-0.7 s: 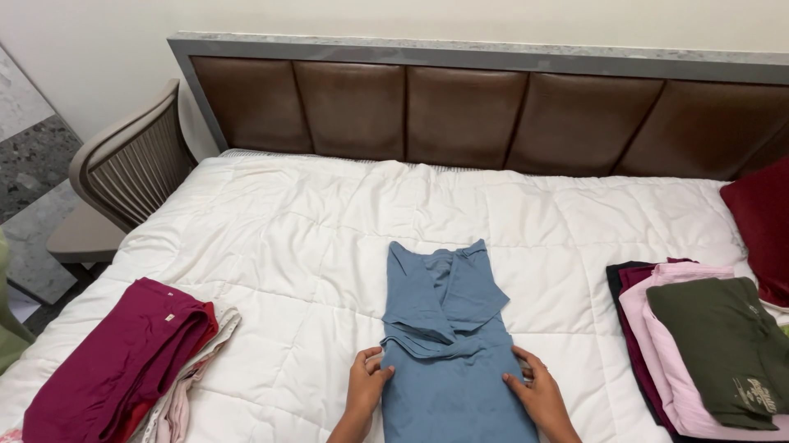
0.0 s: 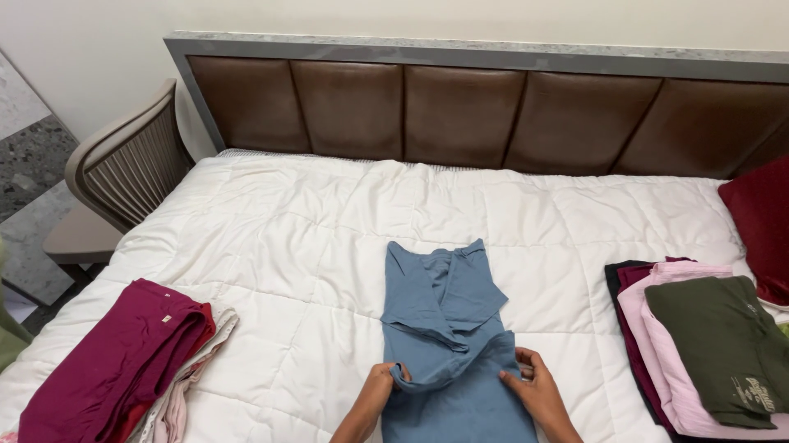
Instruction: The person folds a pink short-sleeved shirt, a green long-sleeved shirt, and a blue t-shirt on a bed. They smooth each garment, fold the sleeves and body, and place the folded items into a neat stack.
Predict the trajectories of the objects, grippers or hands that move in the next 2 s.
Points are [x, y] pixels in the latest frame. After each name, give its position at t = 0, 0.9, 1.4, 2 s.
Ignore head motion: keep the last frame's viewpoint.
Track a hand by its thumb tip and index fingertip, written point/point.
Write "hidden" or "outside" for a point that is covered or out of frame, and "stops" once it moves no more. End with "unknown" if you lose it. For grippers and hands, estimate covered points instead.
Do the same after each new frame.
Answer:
blue t-shirt: [449, 351] [452, 249] outside [448, 309]
left hand: [397, 376]/[406, 383] [376, 183]/[383, 177] outside [374, 409]/[391, 398]
right hand: [503, 372]/[509, 355] [535, 177]/[534, 180] unknown

